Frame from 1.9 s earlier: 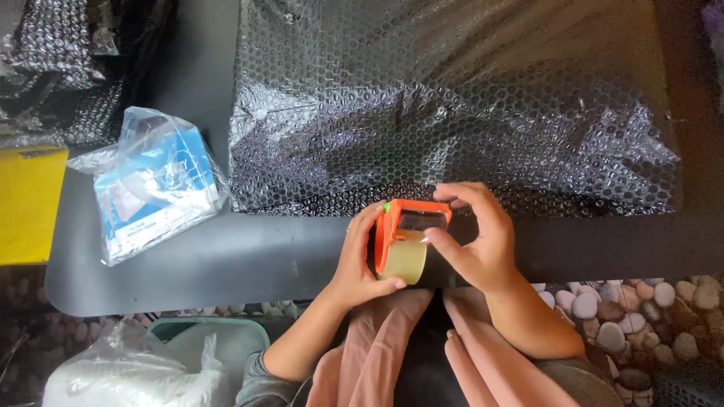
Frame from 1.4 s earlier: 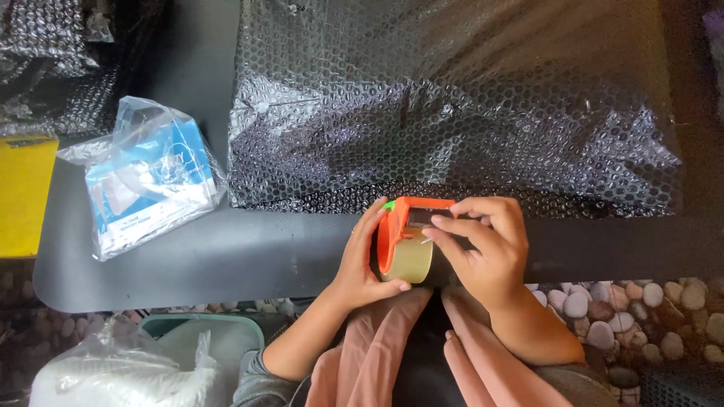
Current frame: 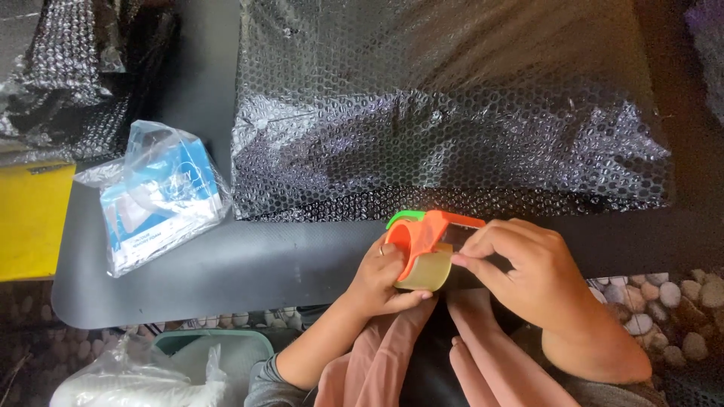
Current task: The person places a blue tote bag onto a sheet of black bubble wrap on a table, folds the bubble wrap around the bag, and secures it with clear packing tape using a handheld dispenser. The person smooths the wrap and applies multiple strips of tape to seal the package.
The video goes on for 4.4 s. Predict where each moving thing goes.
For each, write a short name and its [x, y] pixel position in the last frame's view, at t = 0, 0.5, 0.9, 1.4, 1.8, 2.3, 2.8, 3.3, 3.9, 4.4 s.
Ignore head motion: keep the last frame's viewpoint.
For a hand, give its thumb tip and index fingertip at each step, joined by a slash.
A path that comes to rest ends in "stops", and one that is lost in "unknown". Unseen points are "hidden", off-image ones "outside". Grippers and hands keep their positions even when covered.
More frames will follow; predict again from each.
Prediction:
orange and green tape dispenser with clear tape roll: [424, 249] [439, 235] [441, 239] [436, 242] [433, 243] [435, 241] [438, 241] [437, 247] [440, 252] [440, 258]
strip of clear tape: hidden hidden [474, 259] [522, 228] [492, 200] [498, 195] [495, 198] [479, 195] [476, 207] [486, 233]
left hand: [429, 294]/[414, 275] [443, 283]/[412, 272] [437, 288]/[411, 272] [430, 287]/[400, 274] [415, 287]/[406, 275] [422, 280]/[409, 271] [417, 283]/[416, 267] [422, 290]/[410, 275] [426, 294]/[418, 276] [424, 299]/[422, 277]
right hand: [459, 254]/[471, 261] [444, 278]/[462, 285] [481, 263]/[502, 263] [549, 215]/[567, 215] [503, 196]/[531, 191] [502, 194]/[528, 188] [491, 187]/[517, 187] [469, 180]/[494, 181] [460, 193]/[486, 193] [472, 215]/[493, 222]

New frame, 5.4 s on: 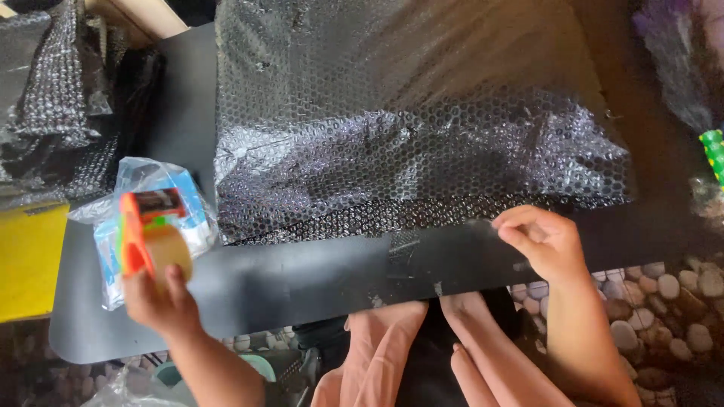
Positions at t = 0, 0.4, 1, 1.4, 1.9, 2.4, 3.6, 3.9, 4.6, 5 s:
orange and green tape dispenser with clear tape roll: [154, 237] [138, 243] [135, 256] stops
black bubble wrap package with blue tote bag inside: [412, 96] [412, 96] [397, 80] [438, 125] [433, 128] [427, 131] [411, 133] stops
strip of clear tape: [486, 225] [592, 110] [627, 1] [491, 51] [327, 110] [326, 136] [292, 110] [289, 118] [294, 128] [288, 127]
left hand: [172, 268]/[157, 272] [163, 240]/[118, 246] [254, 135]/[222, 100] [284, 245]/[250, 195] [330, 182]/[321, 138] [312, 158]/[320, 146] [325, 159]/[300, 118] [322, 160]/[295, 127] [320, 159]/[295, 115] [319, 158]/[293, 117]
right hand: [504, 231]/[503, 230] [525, 177]/[582, 134] [556, 90]/[624, 18] [601, 102]/[638, 46] [353, 189]/[341, 126] [353, 205]/[338, 155] [313, 99]/[320, 92] [308, 114]/[318, 108] [314, 136]/[321, 113] [298, 150]/[299, 140]

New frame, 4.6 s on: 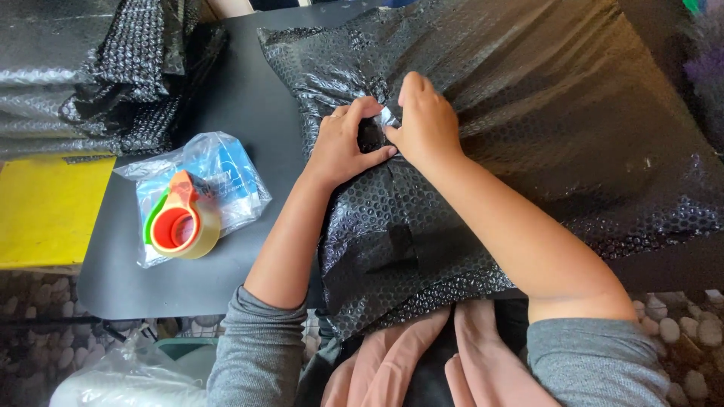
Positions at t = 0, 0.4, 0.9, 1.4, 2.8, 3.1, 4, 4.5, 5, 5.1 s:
black bubble wrap package with blue tote bag inside: [486, 141] [488, 142] [502, 147] [494, 128] [464, 81] [512, 99] [523, 95] [478, 126] [541, 87] [541, 87]
strip of clear tape: [386, 116] [381, 115] [647, 28] stops
left hand: [394, 151]/[377, 106] [391, 151]/[375, 108] [393, 160]/[378, 99] [425, 288]/[422, 249] [302, 128]/[288, 115] [367, 215]/[355, 193] [351, 149]/[343, 155] [559, 296]/[545, 241] [576, 216]/[590, 182] [440, 137]/[448, 111]
right hand: [386, 130]/[401, 108] [374, 139]/[373, 131] [399, 167]/[400, 110] [563, 209]/[569, 196] [557, 225]/[549, 196] [582, 231]/[581, 199] [560, 189]/[581, 140] [602, 114]/[638, 48] [658, 202]/[701, 160] [670, 191]/outside

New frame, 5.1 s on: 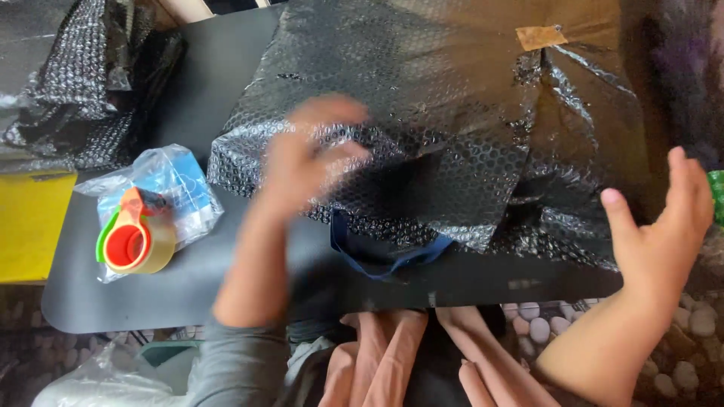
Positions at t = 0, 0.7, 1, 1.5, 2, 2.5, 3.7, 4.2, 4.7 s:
orange and green tape dispenser with clear tape roll: [136, 236] [136, 236] [136, 236] [136, 236] [140, 227] [189, 267] [389, 323] [397, 321] [404, 320]
black bubble wrap package with blue tote bag inside: [436, 102] [419, 96] [427, 101] [437, 96] [403, 193] stops
left hand: [353, 148]/[358, 121] [269, 192]/[254, 175] [280, 207]/[239, 179] [390, 230]/[385, 191] [178, 238]/[100, 229] [225, 284]/[177, 248] [405, 374]/[372, 292] [401, 368]/[387, 355] [409, 369]/[395, 351]
right hand: [607, 194]/[668, 151] [580, 142]/[615, 98] [572, 199]/[602, 157] [449, 204]/[453, 176] [579, 204]/[571, 193] [497, 231]/[491, 219] [396, 303]/[400, 307] [405, 294]/[415, 298] [429, 302]/[430, 306]

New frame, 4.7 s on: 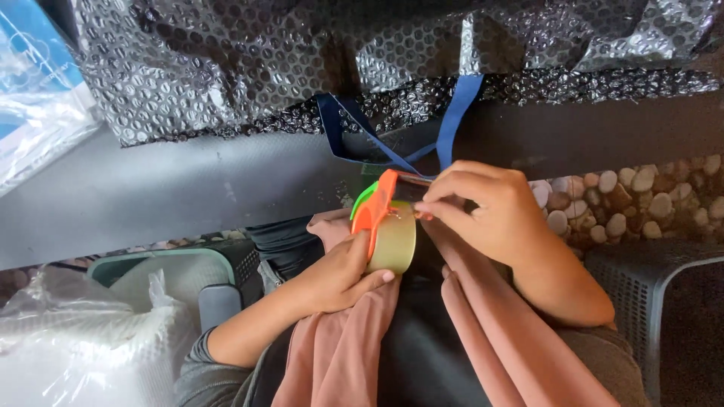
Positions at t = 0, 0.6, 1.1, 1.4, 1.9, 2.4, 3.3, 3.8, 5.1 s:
orange and green tape dispenser with clear tape roll: [387, 224] [416, 238] [423, 240] [424, 242] [424, 247] [422, 248] [438, 221] [440, 193] [448, 169]
strip of clear tape: hidden [479, 207] [547, 211] [528, 206] [521, 216] [497, 225] outside hidden hidden
left hand: [394, 275]/[377, 255] [400, 284]/[379, 268] [413, 270]/[392, 263] [413, 294]/[389, 269] [412, 295]/[393, 272] [405, 294]/[387, 271] [421, 264]/[413, 241] [425, 247]/[415, 212] [443, 227]/[411, 206]
right hand: [420, 201]/[423, 207] [481, 202]/[494, 201] [527, 209]/[541, 205] [485, 197]/[522, 193] [486, 205]/[497, 197] [457, 215]/[465, 219] outside unknown

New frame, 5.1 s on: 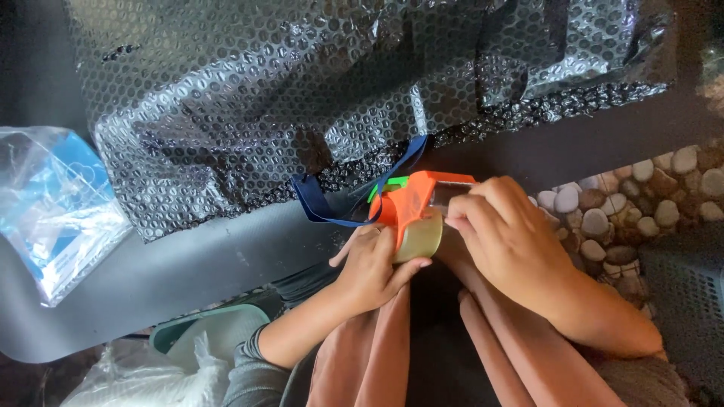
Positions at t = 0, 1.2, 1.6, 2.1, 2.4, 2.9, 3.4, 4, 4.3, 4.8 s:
orange and green tape dispenser with clear tape roll: [414, 213] [452, 261] [453, 265] [451, 272] [454, 276] [462, 275] [454, 261] [416, 225] [403, 224] [407, 234]
strip of clear tape: hidden [514, 241] [522, 223] [509, 246] [515, 255] [667, 179] [719, 114] hidden hidden hidden
left hand: [426, 264]/[394, 248] [442, 303]/[430, 275] [438, 303]/[417, 284] [431, 305]/[415, 287] [435, 305]/[410, 289] [440, 304]/[418, 288] [431, 294]/[417, 278] [409, 274]/[400, 238] [406, 273]/[394, 248] [410, 276]/[393, 267]
right hand: [457, 217]/[461, 219] [517, 259]/[544, 263] [521, 239]/[523, 212] [488, 238]/[494, 242] [498, 249]/[511, 255] [653, 182]/[665, 183] [708, 117]/[697, 134] [580, 180]/[603, 162] [418, 212]/[425, 200] [429, 235]/[437, 230]

